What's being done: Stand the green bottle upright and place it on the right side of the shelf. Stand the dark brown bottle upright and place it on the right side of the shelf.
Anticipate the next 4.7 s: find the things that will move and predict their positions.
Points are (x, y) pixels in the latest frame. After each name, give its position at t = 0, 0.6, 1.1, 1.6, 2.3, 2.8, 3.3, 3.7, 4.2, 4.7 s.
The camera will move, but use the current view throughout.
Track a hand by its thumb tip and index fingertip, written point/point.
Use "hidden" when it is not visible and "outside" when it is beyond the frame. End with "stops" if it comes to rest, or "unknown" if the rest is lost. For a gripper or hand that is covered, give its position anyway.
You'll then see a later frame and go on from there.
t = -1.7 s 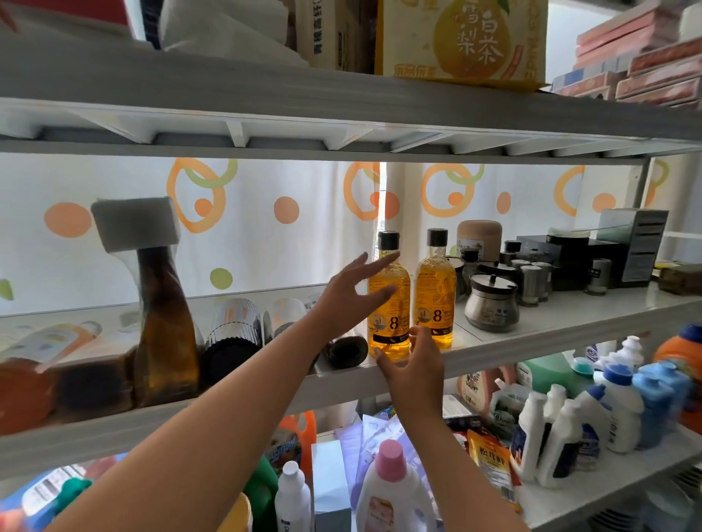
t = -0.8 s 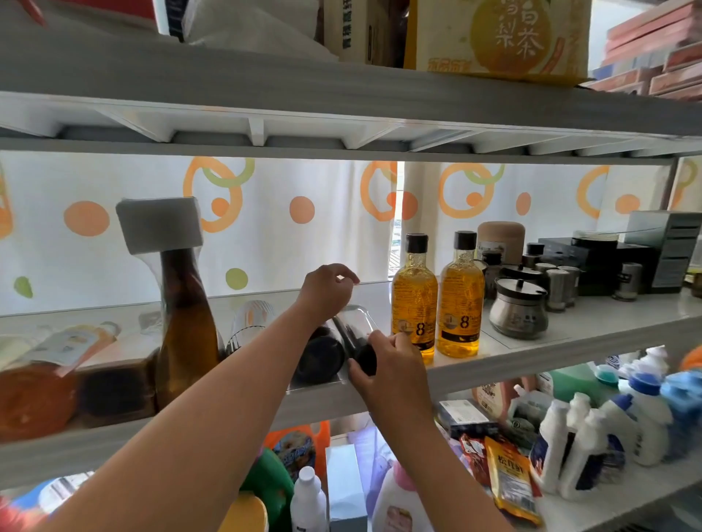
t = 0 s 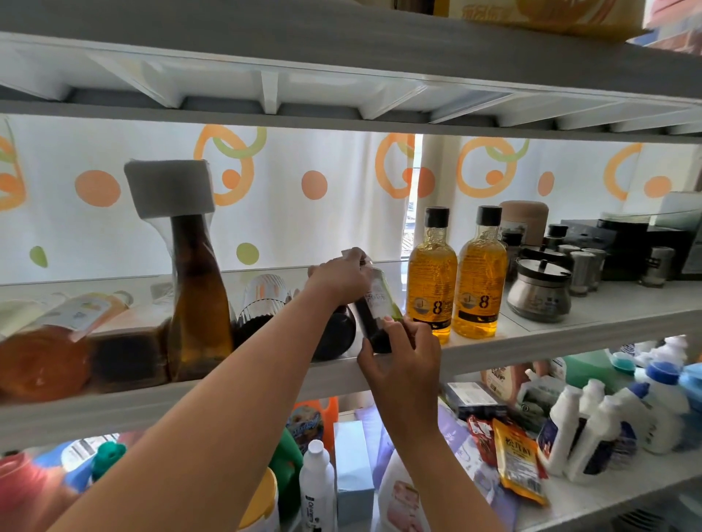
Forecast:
green pump bottle with white label: (376, 306) (375, 289) (378, 283) stops
dark brown pump bottle: (335, 331) (335, 331) (335, 331) (335, 331) (335, 331) (335, 331) (319, 324) (314, 323) (317, 323) (321, 314)
left hand: (364, 262)/(361, 258) (389, 253)/(353, 219) (394, 264)/(366, 232) (397, 274)/(374, 230) (400, 272)/(377, 228) (329, 234)/(334, 222) (319, 253)/(332, 256) (316, 253)/(325, 250) (317, 257)/(327, 250) (325, 260)/(338, 261)
right hand: (366, 343)/(384, 322) (362, 340)/(390, 327) (363, 338)/(395, 323) (361, 337)/(395, 311) (366, 339)/(400, 314) (353, 335)/(379, 316) (309, 332)/(324, 302) (309, 340)/(320, 297) (309, 352)/(321, 306) (314, 355)/(332, 311)

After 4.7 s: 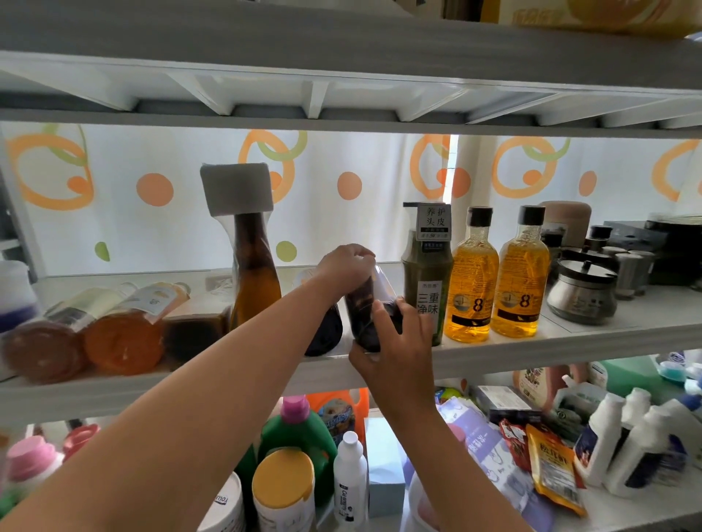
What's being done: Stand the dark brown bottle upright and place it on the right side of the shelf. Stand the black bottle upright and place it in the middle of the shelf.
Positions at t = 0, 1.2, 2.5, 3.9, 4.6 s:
dark brown pump bottle: (372, 306) (366, 291) (375, 288) stops
black ribbed pump bottle: (326, 330) (326, 330) (326, 330) (326, 330) (310, 326)
left hand: (367, 257)/(378, 259) (379, 249)/(370, 225) (386, 266)/(392, 234) (394, 273)/(363, 248) (329, 243)/(334, 247)
right hand: (357, 346)/(376, 305) (351, 344)/(373, 311) (363, 344)/(393, 304) (362, 340)/(397, 308) (310, 336)/(324, 305)

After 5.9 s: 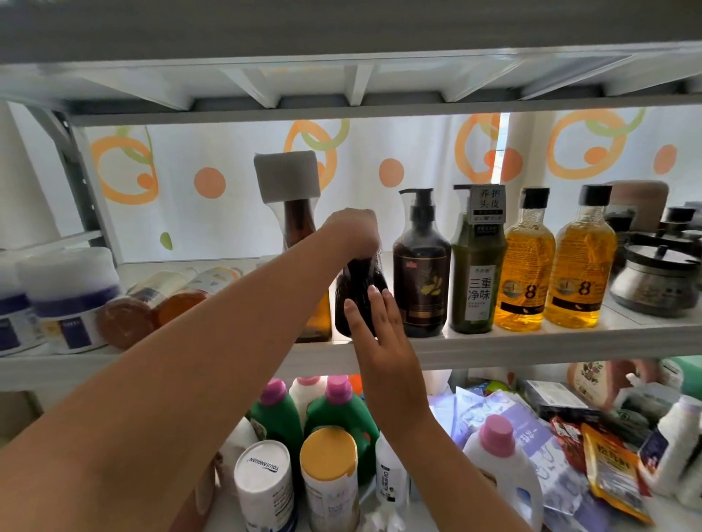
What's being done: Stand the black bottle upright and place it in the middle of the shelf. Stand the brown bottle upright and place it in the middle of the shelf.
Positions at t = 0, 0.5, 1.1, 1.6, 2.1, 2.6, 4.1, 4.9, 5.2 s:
black ribbed pump bottle: (361, 292) (361, 275) (360, 277) (361, 276) (357, 274) stops
brown bottle with foam-wrapped top: (250, 302) (250, 302) (250, 302) (250, 302) (250, 302) (257, 293) (270, 287) (259, 267) (257, 266)
left hand: (371, 239)/(364, 231) (383, 229)/(370, 203) (362, 245)/(358, 215) (358, 249)/(354, 211) (311, 232)/(313, 237) (220, 234)/(224, 237) (254, 227)/(235, 217) (261, 226)/(259, 233) (258, 229)/(257, 237)
right hand: (367, 341)/(354, 299) (356, 361)/(345, 326) (355, 357)/(357, 336) (354, 350)/(360, 318) (312, 333)/(317, 312) (208, 322)/(210, 268) (236, 356)/(234, 302) (225, 357)/(233, 327) (227, 360)/(233, 326)

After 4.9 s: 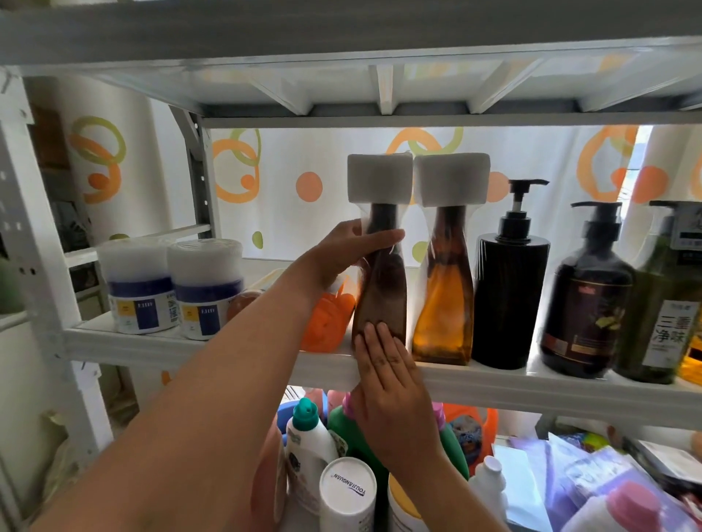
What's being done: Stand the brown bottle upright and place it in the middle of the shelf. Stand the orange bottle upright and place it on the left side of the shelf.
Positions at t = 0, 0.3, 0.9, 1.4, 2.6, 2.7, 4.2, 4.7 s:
orange pump bottle with white label: (328, 317) (328, 317) (328, 317) (328, 317) (306, 320) (306, 319) (316, 305) (320, 297)
left hand: (400, 231)/(392, 239) (400, 235)/(390, 243) (403, 233)/(390, 245) (397, 257)/(388, 251) (384, 278)/(371, 267) (383, 278)/(372, 269) (348, 261)/(343, 271) (352, 247)/(344, 253)
right hand: (358, 367)/(361, 335) (357, 370)/(362, 335) (356, 369)/(360, 337) (368, 361)/(361, 341) (306, 355)/(312, 313) (304, 354)/(310, 313) (294, 371)/(308, 305) (300, 366)/(305, 302)

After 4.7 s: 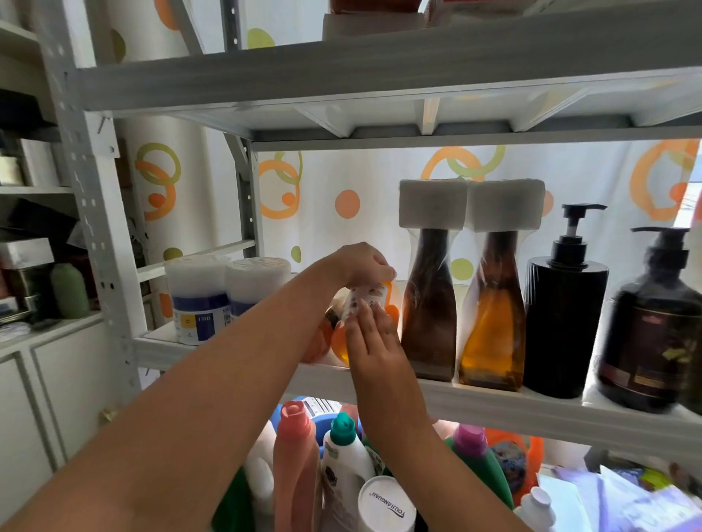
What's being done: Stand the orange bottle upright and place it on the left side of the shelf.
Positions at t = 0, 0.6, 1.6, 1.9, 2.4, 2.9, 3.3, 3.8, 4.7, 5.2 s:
amber pump bottle with gold label: (320, 335) (320, 335) (320, 335) (320, 335) (320, 335) (293, 325) (307, 320) (317, 306) (316, 292) (314, 295)
left hand: (396, 267)/(387, 272) (394, 253)/(396, 255) (400, 271)/(393, 261) (397, 268)/(389, 260) (321, 242)/(332, 243) (310, 251)/(318, 249) (322, 257)/(333, 259) (342, 268)/(334, 276) (332, 247)/(306, 257) (331, 253)/(314, 252)
right hand: (346, 383)/(352, 321) (358, 397)/(359, 342) (360, 407)/(368, 366) (358, 407)/(365, 365) (322, 381)/(323, 350) (289, 334)/(291, 290) (298, 346)/(293, 300) (304, 369)/(294, 317) (321, 379)/(291, 327) (306, 388)/(290, 341)

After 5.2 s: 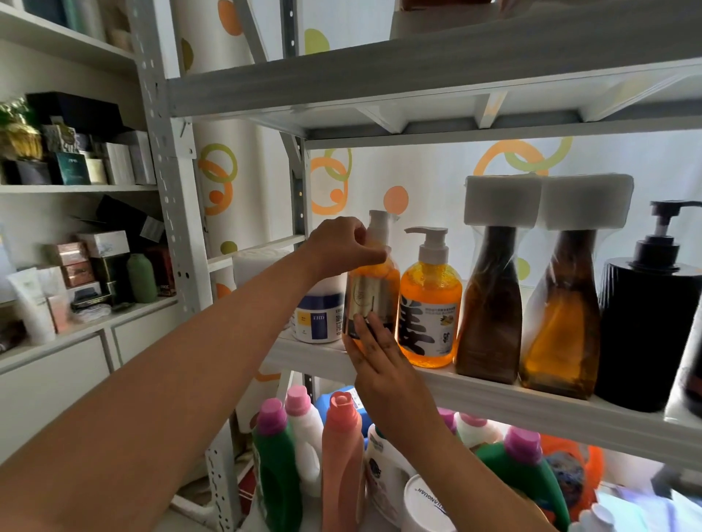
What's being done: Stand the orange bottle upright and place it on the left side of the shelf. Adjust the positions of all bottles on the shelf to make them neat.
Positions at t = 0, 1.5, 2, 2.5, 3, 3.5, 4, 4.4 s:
white jar with blue band: (319, 302) (319, 302) (319, 302) (308, 300) stops
white jar with blue band: (261, 271) (261, 271) (248, 295) (251, 293) stops
left hand: (389, 250)/(371, 248) (359, 220)/(348, 220) (284, 290)/(229, 246) (283, 319)/(237, 283) (300, 324)/(282, 305) (314, 334)/(293, 308) (304, 327)/(292, 312) (360, 339)/(360, 326)
right hand: (360, 380)/(347, 333) (352, 384)/(340, 353) (310, 371)/(314, 323) (287, 375)/(298, 317) (289, 375)/(296, 320) (290, 369)/(300, 313) (325, 358)/(326, 321) (354, 358)/(382, 315)

